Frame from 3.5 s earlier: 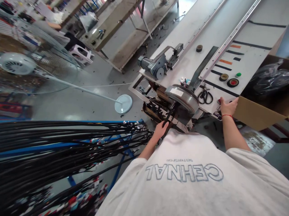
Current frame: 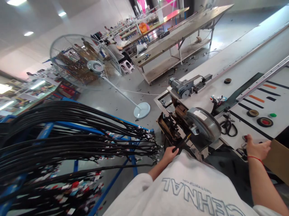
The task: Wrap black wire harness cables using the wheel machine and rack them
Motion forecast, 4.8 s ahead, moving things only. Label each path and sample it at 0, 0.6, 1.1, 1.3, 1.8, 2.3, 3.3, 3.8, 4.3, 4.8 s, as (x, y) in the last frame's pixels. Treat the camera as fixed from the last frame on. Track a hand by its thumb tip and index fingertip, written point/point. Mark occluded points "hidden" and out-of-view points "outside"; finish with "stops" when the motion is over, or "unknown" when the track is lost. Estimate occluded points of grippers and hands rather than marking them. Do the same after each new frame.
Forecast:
black wire harness cable: (182, 143) (186, 139) (184, 132) (184, 135) (186, 133) (186, 131) (226, 108) (226, 108) (228, 107) (223, 105)
black scissors: (228, 124) (228, 124) (228, 124) (228, 124) (228, 124) (228, 124) (228, 124) (228, 124) (228, 124) (227, 135)
left hand: (179, 150)/(176, 155) (182, 139)/(182, 143) (174, 149)/(169, 152) (171, 148)/(167, 153) (180, 141)/(175, 146) (182, 142)/(179, 146) (182, 143)/(178, 147) (184, 135)/(184, 140) (194, 132)/(191, 130) (186, 121)/(184, 118)
right hand: (245, 134)/(270, 141) (246, 136)/(268, 142) (244, 135)/(265, 141) (244, 135)/(264, 141) (244, 135)/(263, 142) (246, 136)/(262, 141) (246, 136)/(259, 140) (242, 125)/(258, 124) (196, 102)/(195, 110) (219, 141)/(219, 139)

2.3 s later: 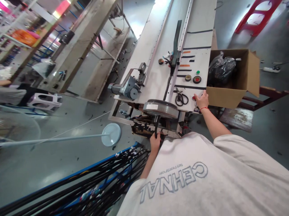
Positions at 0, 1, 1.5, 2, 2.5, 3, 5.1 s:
black wire harness cable: (158, 122) (171, 84) (170, 84) (171, 82) (167, 83) (168, 82) (173, 85)
black scissors: (181, 97) (181, 97) (181, 97) (181, 97) (181, 105) (171, 131) (180, 98)
left hand: (160, 133)/(160, 138) (159, 135)/(159, 140) (157, 128)/(160, 131) (163, 119)/(160, 118) (150, 115)/(147, 114) (143, 119)/(140, 118) (166, 147)/(164, 154)
right hand: (195, 94)/(204, 91) (195, 95)/(202, 91) (188, 89)/(195, 82) (145, 94)/(151, 100) (180, 113)/(180, 111) (164, 124)/(173, 134) (191, 80)/(195, 75)

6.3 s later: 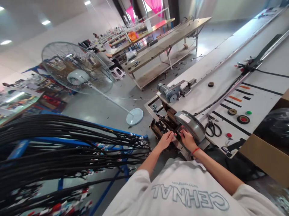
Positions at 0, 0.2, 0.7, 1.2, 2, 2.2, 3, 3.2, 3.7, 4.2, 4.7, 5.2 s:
black wire harness cable: (210, 106) (209, 106) (210, 109) (215, 104) (215, 101) (219, 99) (220, 97) (220, 96) (221, 96) stops
left hand: (173, 132)/(176, 136) (173, 132)/(176, 136) (177, 139)/(177, 140) (173, 145)/(173, 151) (176, 144)/(175, 147) (178, 140)/(177, 142) (166, 152)/(163, 157) (168, 148)/(165, 154) (176, 141)/(175, 144) (176, 140)/(174, 145) (166, 151)/(162, 157) (170, 146)/(170, 149)
right hand: (181, 133)/(179, 134) (182, 136)/(179, 133) (175, 135)/(172, 129) unknown

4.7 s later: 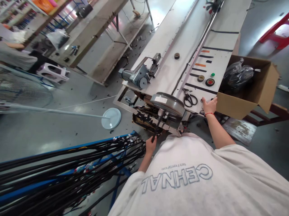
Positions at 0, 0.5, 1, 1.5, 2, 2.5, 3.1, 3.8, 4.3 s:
left hand: (157, 136)/(155, 142) (158, 130)/(159, 132) (161, 121)/(162, 124) (162, 125)/(163, 128) (155, 134)/(160, 140) (161, 136)/(164, 139) (160, 130)/(164, 133) (163, 118)/(166, 122) (160, 124)/(162, 129)

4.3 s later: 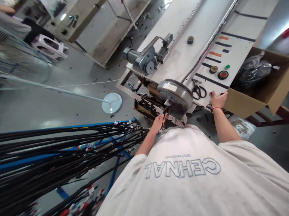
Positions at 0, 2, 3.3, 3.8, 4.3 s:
black wire harness cable: (205, 48) (205, 49) (208, 39) (188, 76) (187, 78)
black scissors: (198, 90) (197, 101) (197, 92) stops
left hand: (163, 114)/(165, 119) (159, 100)/(158, 102) (156, 115)/(160, 113) unknown
right hand: (212, 91)/(226, 92) (193, 109)/(195, 108) (184, 100)/(185, 108) (158, 115)/(157, 119) (154, 135)/(155, 136)

